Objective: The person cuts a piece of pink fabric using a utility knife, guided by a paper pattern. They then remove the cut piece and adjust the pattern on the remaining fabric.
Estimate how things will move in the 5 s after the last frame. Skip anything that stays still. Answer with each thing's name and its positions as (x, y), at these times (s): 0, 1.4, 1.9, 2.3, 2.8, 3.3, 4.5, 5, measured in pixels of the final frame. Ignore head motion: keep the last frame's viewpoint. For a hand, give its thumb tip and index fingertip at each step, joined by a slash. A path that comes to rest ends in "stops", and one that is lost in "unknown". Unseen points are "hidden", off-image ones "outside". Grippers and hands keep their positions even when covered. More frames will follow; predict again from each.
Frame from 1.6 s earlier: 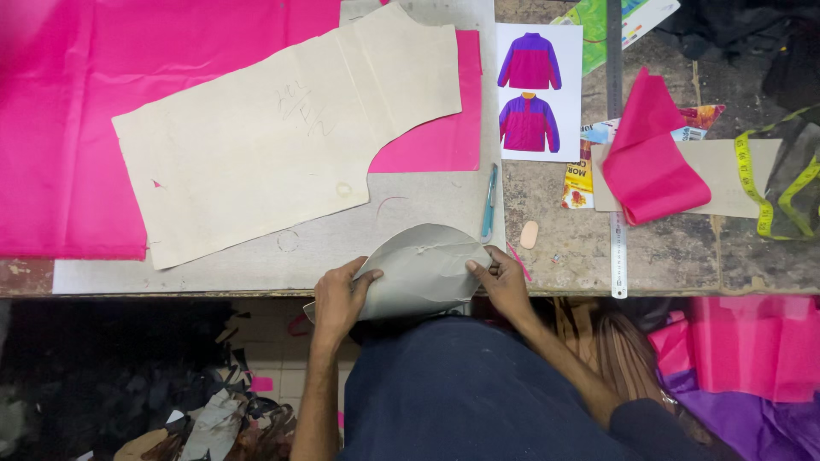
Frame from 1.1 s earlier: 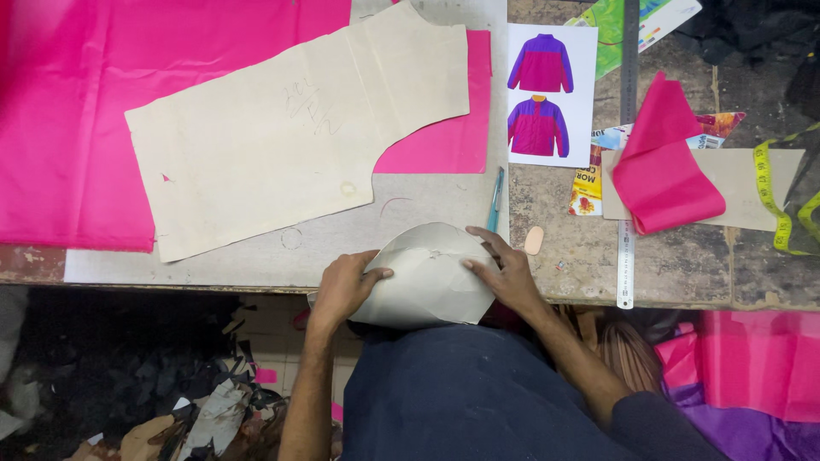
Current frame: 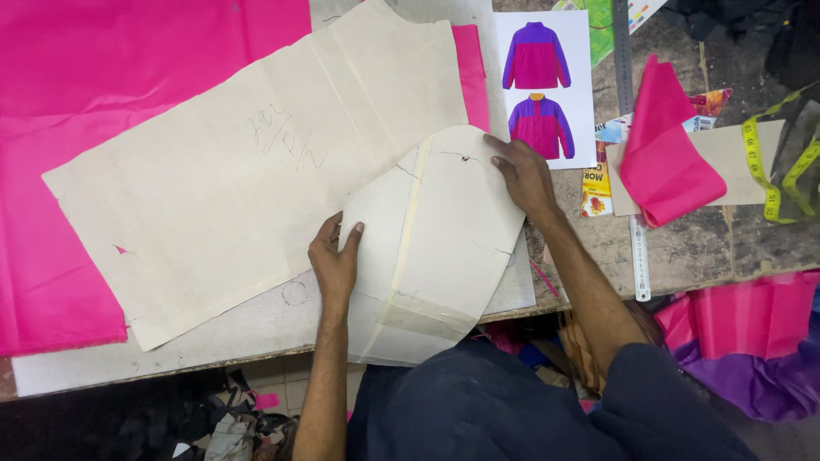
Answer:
peach tailor's chalk: hidden hidden hidden hidden hidden hidden (476, 250) (393, 181)
left hand: (360, 225)/(346, 213) (364, 222)/(347, 212) (363, 219)/(352, 198) (361, 215)/(370, 177) (354, 202)/(371, 165) (346, 208)/(370, 165) (374, 214)/(381, 171) (383, 218)/(384, 174)
right hand: (494, 159)/(489, 135) (495, 161)/(482, 137) (477, 164)/(479, 136) (474, 157)/(475, 130) (472, 158)/(472, 127) (503, 175)/(515, 136) (475, 252)/(487, 236) (396, 181)/(405, 161)

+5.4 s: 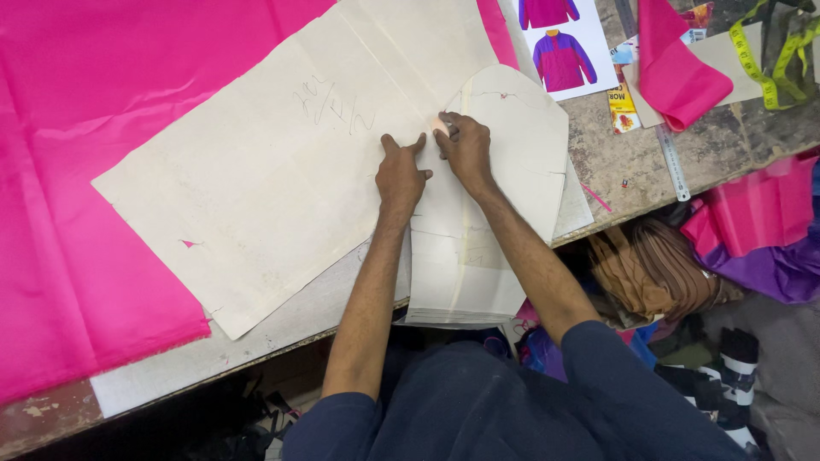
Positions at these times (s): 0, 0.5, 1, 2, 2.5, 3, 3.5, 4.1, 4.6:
paper sleeve pattern: (480, 218) (480, 218) (480, 218) (480, 218) (480, 218) (486, 216) (486, 215) (512, 215) (522, 209)
peach tailor's chalk: (439, 125) (440, 126) (441, 126) (443, 220) (512, 285) (510, 289) (514, 289) (575, 279) (588, 262)
left hand: (428, 176)/(421, 135) (425, 173)/(421, 135) (427, 175)/(421, 136) (422, 171)/(415, 133) (422, 172)/(414, 133) (423, 172)/(401, 135) (423, 170)/(402, 136) (437, 210)/(421, 180) (439, 220)/(428, 195)
right hand: (435, 132)/(442, 113) (435, 131)/(441, 113) (437, 133)/(442, 117) (438, 224)/(443, 208) (505, 286)/(512, 280) (509, 284)/(508, 284) (513, 284)/(511, 283) (573, 273)/(575, 268) (588, 260)/(593, 254)

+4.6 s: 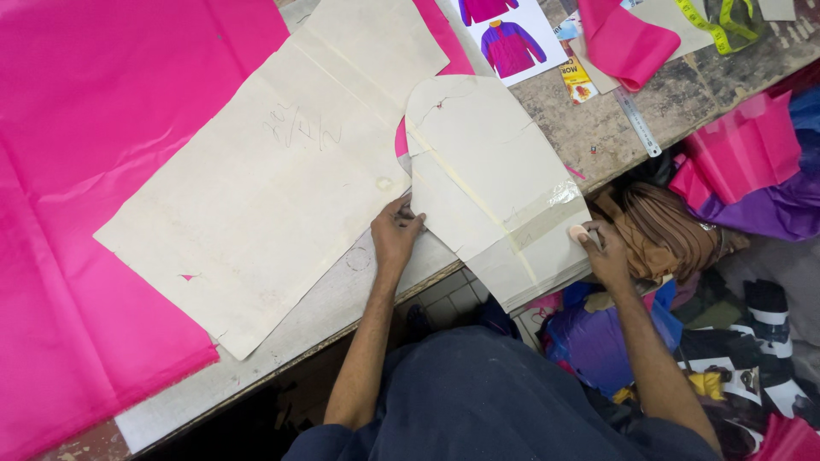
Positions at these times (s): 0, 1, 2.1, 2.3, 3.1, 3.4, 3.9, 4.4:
paper sleeve pattern: (500, 192) (513, 183) (472, 200) (470, 200) stops
peach tailor's chalk: (577, 233) (582, 230) (531, 255) stops
left hand: (422, 218)/(408, 196) (431, 188)/(422, 171) (385, 158)/(380, 147) stops
right hand: (576, 231)/(580, 224) (582, 224)/(584, 219) (533, 255)/(534, 254) stops

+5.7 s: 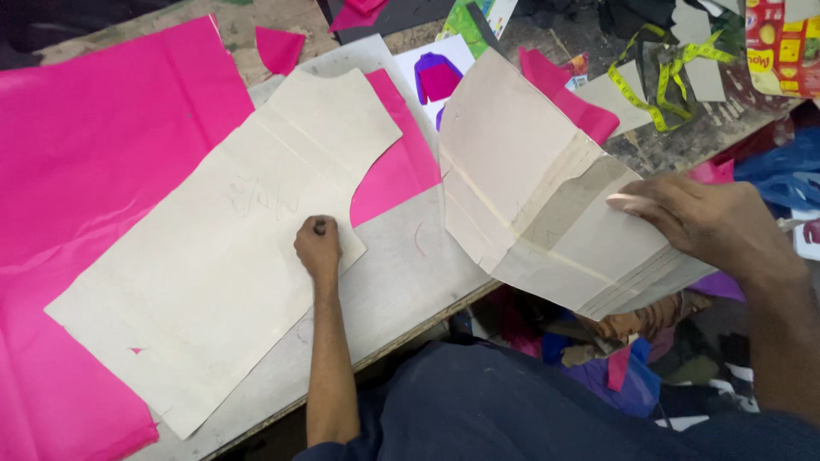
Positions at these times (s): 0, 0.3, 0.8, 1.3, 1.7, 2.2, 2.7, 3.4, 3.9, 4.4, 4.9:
paper sleeve pattern: (553, 190) (574, 103) (539, 94) stops
peach tailor's chalk: (623, 201) (677, 98) (597, 65) (484, 141) (412, 192) (347, 177) (342, 173) (285, 130) (255, 105) (310, 151) (356, 188)
left hand: (328, 218)/(328, 219) (323, 222)/(323, 226) (358, 235)/(355, 231) (391, 241)/(387, 235) (381, 224)/(360, 208) (382, 219)/(355, 199) (386, 219)/(358, 199) (390, 224)/(363, 202) (387, 226)/(364, 204) stops
right hand: (634, 217)/(618, 196) (672, 111)/(682, 93) (580, 66)/(589, 60) (483, 147)/(484, 143) (414, 201)/(402, 181) (349, 186)/(341, 168) (349, 184)/(341, 164) (294, 139)/(284, 120) (259, 113)/(248, 95) (321, 162)/(312, 144) (365, 200)/(359, 181)

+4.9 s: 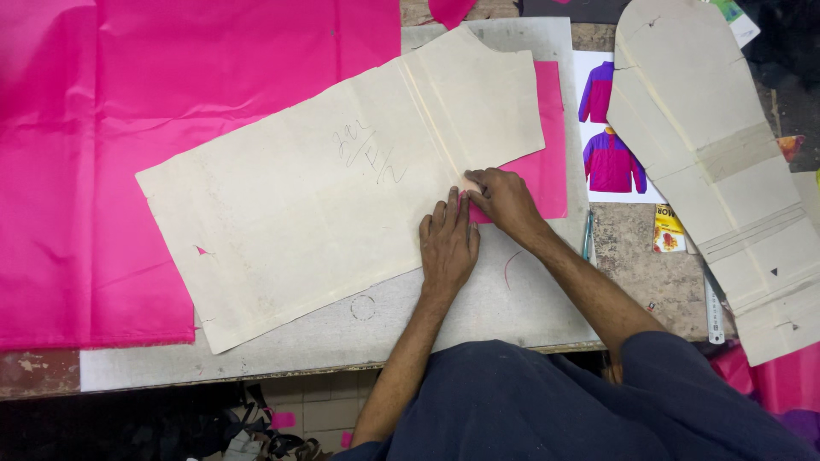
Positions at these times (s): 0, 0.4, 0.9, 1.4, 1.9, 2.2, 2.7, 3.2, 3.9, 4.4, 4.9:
paper sleeve pattern: (712, 166) (712, 166) (712, 166) (712, 166) (712, 166) (712, 166) (712, 166) (712, 166) (698, 161) (746, 152) (676, 275)
peach tailor's chalk: (468, 183) (467, 178) (434, 108) (403, 51) (440, 122) (476, 192) (531, 272) (531, 272) (531, 272) (531, 272) hidden
left hand: (474, 227)/(462, 198) (473, 228)/(462, 196) (475, 230)/(465, 197) (477, 231)/(466, 199) (472, 227)/(464, 196) (469, 226)/(462, 196) (468, 226)/(458, 192) (508, 246)/(510, 222) (601, 389)/(613, 372) (577, 367)/(585, 344) (537, 227)/(519, 200)
right hand: (468, 196)/(469, 173) (468, 188)/(468, 168) (435, 118)/(432, 97) (400, 57)/(397, 33) (443, 133)/(438, 115) (474, 195)/(473, 178) (566, 250)/(570, 225) (651, 178)/(648, 145) (708, 166)/(783, 107) (816, 120)/outside (817, 348)/outside

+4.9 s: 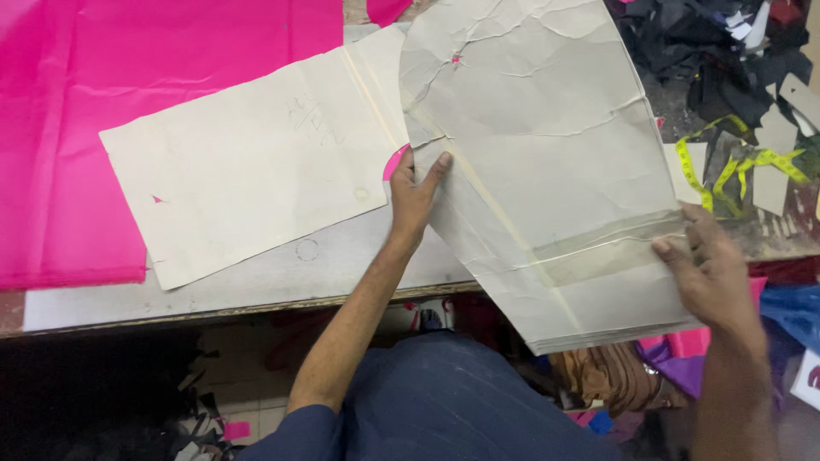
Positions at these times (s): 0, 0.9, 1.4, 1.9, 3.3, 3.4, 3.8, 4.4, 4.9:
paper sleeve pattern: (551, 192) (444, 269) (457, 218) (456, 220) (458, 224) (460, 225) (464, 224) (464, 219) (457, 223)
left hand: (445, 160)/(434, 146) (393, 271)/(391, 256) (418, 157)/(402, 147) (412, 168)/(401, 164) (409, 165)/(402, 164) (410, 166)/(403, 166) (414, 167)/(404, 166) (414, 169)/(405, 169) (408, 167)/(398, 161)
right hand: (658, 244)/(673, 207) (496, 243)/(502, 229) (496, 135)/(501, 128) (479, 153)/(477, 131) (483, 152)/(469, 136) (488, 155)/(470, 136) (496, 157)/(470, 138) (498, 157)/(474, 140) (490, 148)/(471, 136)

